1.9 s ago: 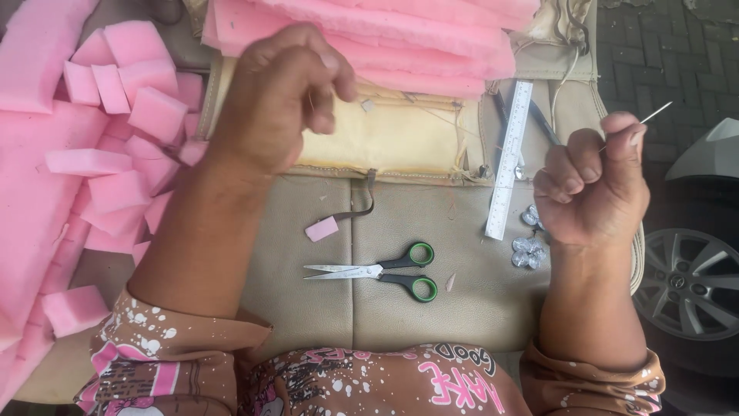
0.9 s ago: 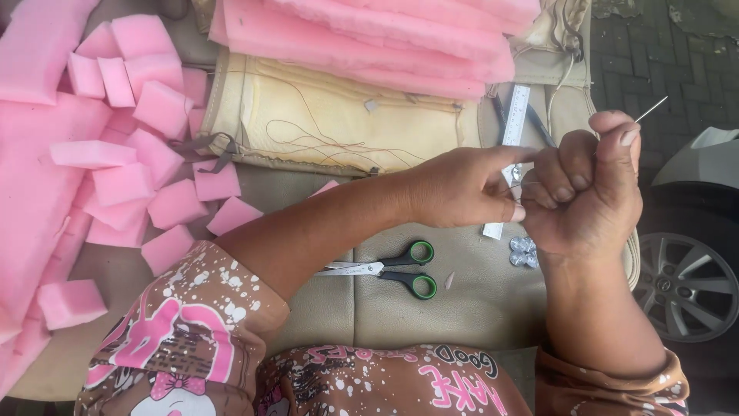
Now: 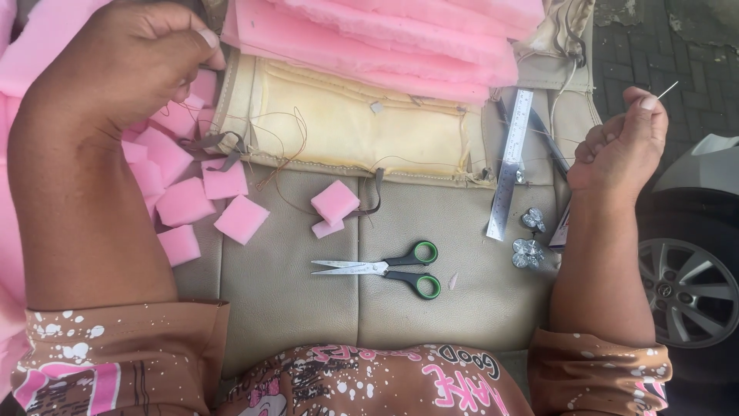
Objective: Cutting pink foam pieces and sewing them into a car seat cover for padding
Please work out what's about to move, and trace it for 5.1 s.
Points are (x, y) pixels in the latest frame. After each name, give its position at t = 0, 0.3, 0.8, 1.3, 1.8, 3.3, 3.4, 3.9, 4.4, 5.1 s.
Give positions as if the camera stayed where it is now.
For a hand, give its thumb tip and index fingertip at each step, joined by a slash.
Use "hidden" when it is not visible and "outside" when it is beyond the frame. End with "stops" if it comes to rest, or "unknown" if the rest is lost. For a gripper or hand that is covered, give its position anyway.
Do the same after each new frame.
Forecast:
green and black scissors: (385, 268) (385, 268) (382, 267) (463, 234) (432, 175) (473, 261) (426, 276) (383, 323) (388, 323) (390, 324)
sewing needle: (666, 91) (599, 111) (485, 144) stops
small pink foam square: (335, 201) (335, 201) (335, 201) (335, 201) (335, 201) (335, 201) (335, 201) (335, 201) (335, 201) (328, 224)
long brown thread: (294, 144) (293, 141) (293, 141) (288, 144) (379, 145) hidden (292, 151) (294, 212) (285, 134) (287, 143)
left hand: (194, 49)/(218, 67) (219, 73)/(219, 94) (264, 79)/(258, 104) (281, 66)/(281, 87) (354, 147)/(354, 157) (322, 147)/(342, 136) (291, 119)/(291, 117) (325, 147)/(321, 128) (342, 203)/(348, 197) (310, 199)/(309, 206)
right hand: (648, 104)/(627, 98) (540, 121)/(528, 115) (423, 288)/(420, 258) (478, 272)/(463, 285) (472, 240)/(429, 247) (497, 315)/(483, 266) (471, 303)/(464, 269) (432, 330)/(429, 315) (433, 335)/(421, 319) (383, 267)/(378, 245)

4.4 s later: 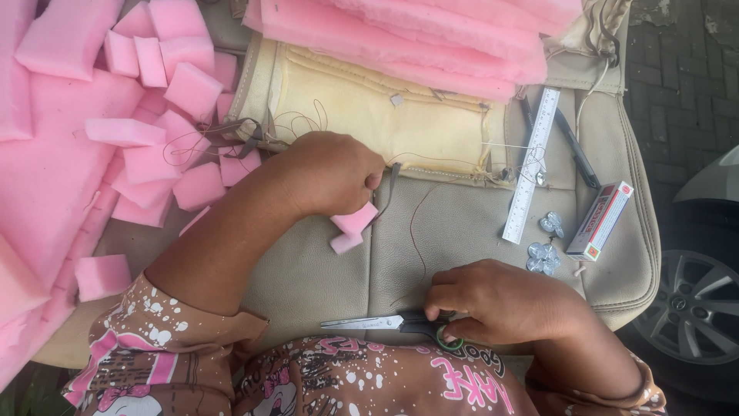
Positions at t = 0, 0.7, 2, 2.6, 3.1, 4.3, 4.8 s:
small pink foam square: (354, 216) (350, 219) (463, 187) (463, 190) (464, 201) (457, 237) (494, 165)
long brown thread: (306, 125) (307, 134) (313, 184) (315, 183) (315, 193) (332, 173) (348, 150)
left hand: (360, 198)/(366, 192) (327, 192)/(326, 199) (461, 193)/(452, 188) (459, 190)/(440, 193) (450, 190)/(450, 202) (464, 210)/(453, 214) (459, 208)/(445, 209)
right hand: (446, 337)/(434, 320) (398, 265)/(395, 243) (456, 215)/(481, 161) (479, 235)/(482, 219) (478, 193)/(462, 194) (477, 232)/(461, 231) (502, 189)/(497, 184)

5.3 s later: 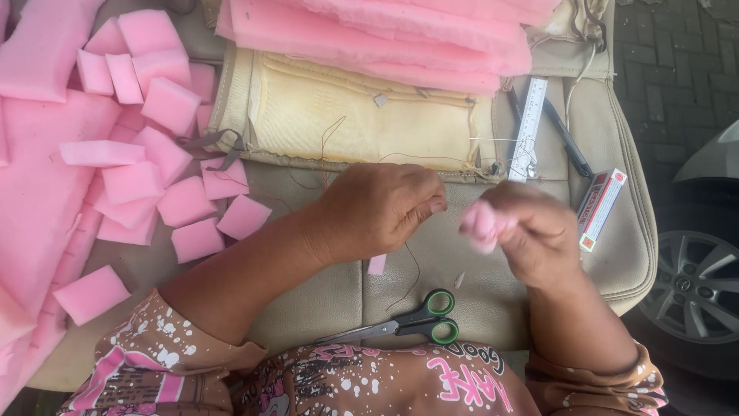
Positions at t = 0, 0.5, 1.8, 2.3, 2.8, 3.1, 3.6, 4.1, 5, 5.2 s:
small pink foam square: (485, 224) (478, 171) (444, 294) (460, 194) (473, 180) (469, 168) (426, 250) (479, 155) (498, 217) (443, 230)
long brown thread: (326, 156) (327, 150) (450, 249) (464, 200) (466, 208) (462, 197) (434, 227) (463, 192) (461, 207) (448, 221)
left hand: (441, 200)/(428, 205) (442, 203)/(431, 202) (461, 234)/(434, 226) (452, 229)/(437, 227) (447, 224)/(433, 221) (443, 212)/(432, 210) (439, 200)/(427, 199) (447, 211)/(438, 209) (443, 207)/(433, 209) (439, 197)/(434, 201)
right hand: (478, 227)/(466, 223) (486, 189)/(485, 189) (473, 254)/(477, 260) (480, 214)/(473, 211) (481, 211)/(470, 210) (481, 193)/(472, 189) (449, 234)/(442, 230) (482, 182)/(477, 184) (495, 225)/(489, 230) (469, 225)/(461, 224)

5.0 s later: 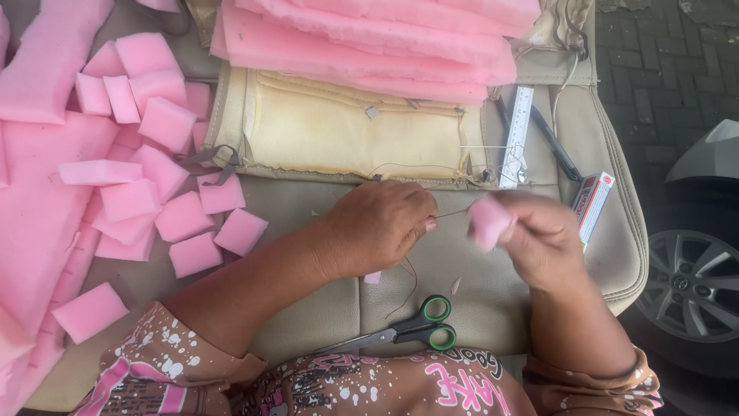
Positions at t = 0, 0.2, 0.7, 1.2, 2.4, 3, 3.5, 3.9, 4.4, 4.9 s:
sewing needle: (485, 147) (485, 147) (485, 147) (485, 147) (485, 147) (477, 155) (471, 162) (467, 166) (486, 108) (518, 122)
small pink foam square: (488, 221) (436, 235) (453, 243) (429, 249) (547, 130) (549, 142) (550, 152) stops
long brown thread: (453, 213) (441, 227) (462, 246) (436, 241) (549, 135) (550, 145) (550, 152) stops
left hand: (435, 213)/(426, 215) (431, 204)/(426, 207) (438, 222)/(429, 224) (436, 214)/(425, 214) (415, 202)/(407, 202) (377, 189)/(375, 167) (390, 220)/(408, 219) (398, 188)/(405, 172) (442, 145)/(435, 116) (462, 207)/(454, 209)
right hand: (485, 229)/(480, 234) (461, 229)/(454, 229) (461, 249)/(456, 251) (455, 238)/(451, 234) (547, 151)/(552, 146) (498, 148)/(498, 144) outside (495, 178)/(480, 175) (496, 110)/(497, 108) (526, 135)/(528, 130)

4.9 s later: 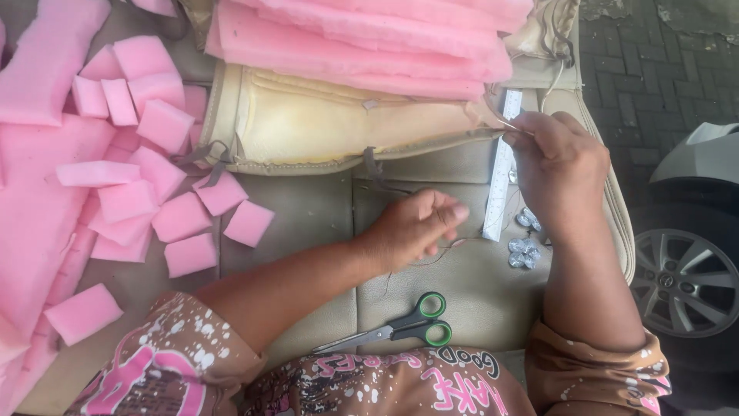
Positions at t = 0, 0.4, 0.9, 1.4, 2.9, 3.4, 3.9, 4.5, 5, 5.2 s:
sewing needle: (508, 125) (477, 166) (464, 176) hidden (443, 173) (435, 178) (416, 166) (375, 188) (430, 186) (448, 185)
beige car seat cover with yellowed lining: (349, 125) (349, 130) (347, 124) (349, 131) (341, 134) (345, 139) (340, 132) (342, 144) (347, 144) (351, 138)
left hand: (456, 206)/(448, 209) (446, 169)/(437, 171) (433, 178)/(432, 184) (433, 180)/(432, 187) (423, 171)/(425, 173) (427, 178)/(425, 173) (431, 179)/(430, 169) (405, 218)/(409, 207) (430, 181)/(430, 203) (432, 198)/(426, 184)
right hand: (516, 137)/(518, 133) (504, 166)/(494, 158) (486, 175)/(479, 174) (460, 174)/(453, 177) (457, 174)/(450, 174) (464, 178)/(453, 172) (454, 179)/(457, 170) (389, 188)/(392, 183) (397, 353)/(392, 346) (463, 192)/(448, 183)

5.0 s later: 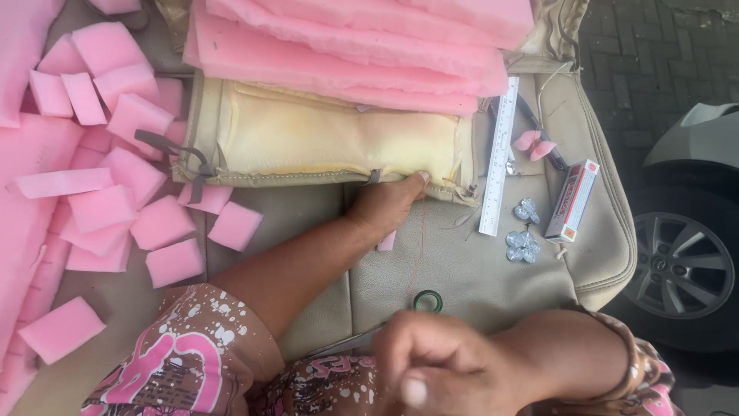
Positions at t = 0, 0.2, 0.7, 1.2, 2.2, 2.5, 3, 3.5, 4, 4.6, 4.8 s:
sewing needle: (427, 183) (446, 181) (407, 258) (431, 238) hidden hidden (435, 177) (425, 173) (421, 169) (405, 187) (407, 186)
beige car seat cover with yellowed lining: (339, 139) (343, 132) (342, 137) (345, 138) (343, 141) (346, 140) (342, 137) (338, 134) (339, 136) (341, 157) (341, 163)
stack of long pink foam strips: (352, 50) (352, 50) (352, 50) (358, 45) (357, 49) (361, 50) (358, 45) (356, 47) (354, 47) (363, 61) (362, 64)
left hand: (427, 175)/(427, 197) (429, 193)/(423, 178) (428, 179)/(423, 177) (408, 154)/(422, 171) (426, 178)/(426, 185) (423, 169)/(418, 178) (414, 179)/(409, 172) (412, 171)/(417, 172) (410, 166)/(418, 174) (417, 201)/(427, 206) (420, 197)/(424, 195)
right hand: (398, 367)/(392, 359) (462, 188)/(447, 178) (407, 237)/(404, 239) (458, 261)/(425, 225) (470, 183)/(460, 190) (451, 184)/(441, 190) (455, 184)/(442, 175) (438, 182)/(435, 174) (447, 180)/(440, 171) (442, 196)/(438, 191) (434, 191)/(426, 182)

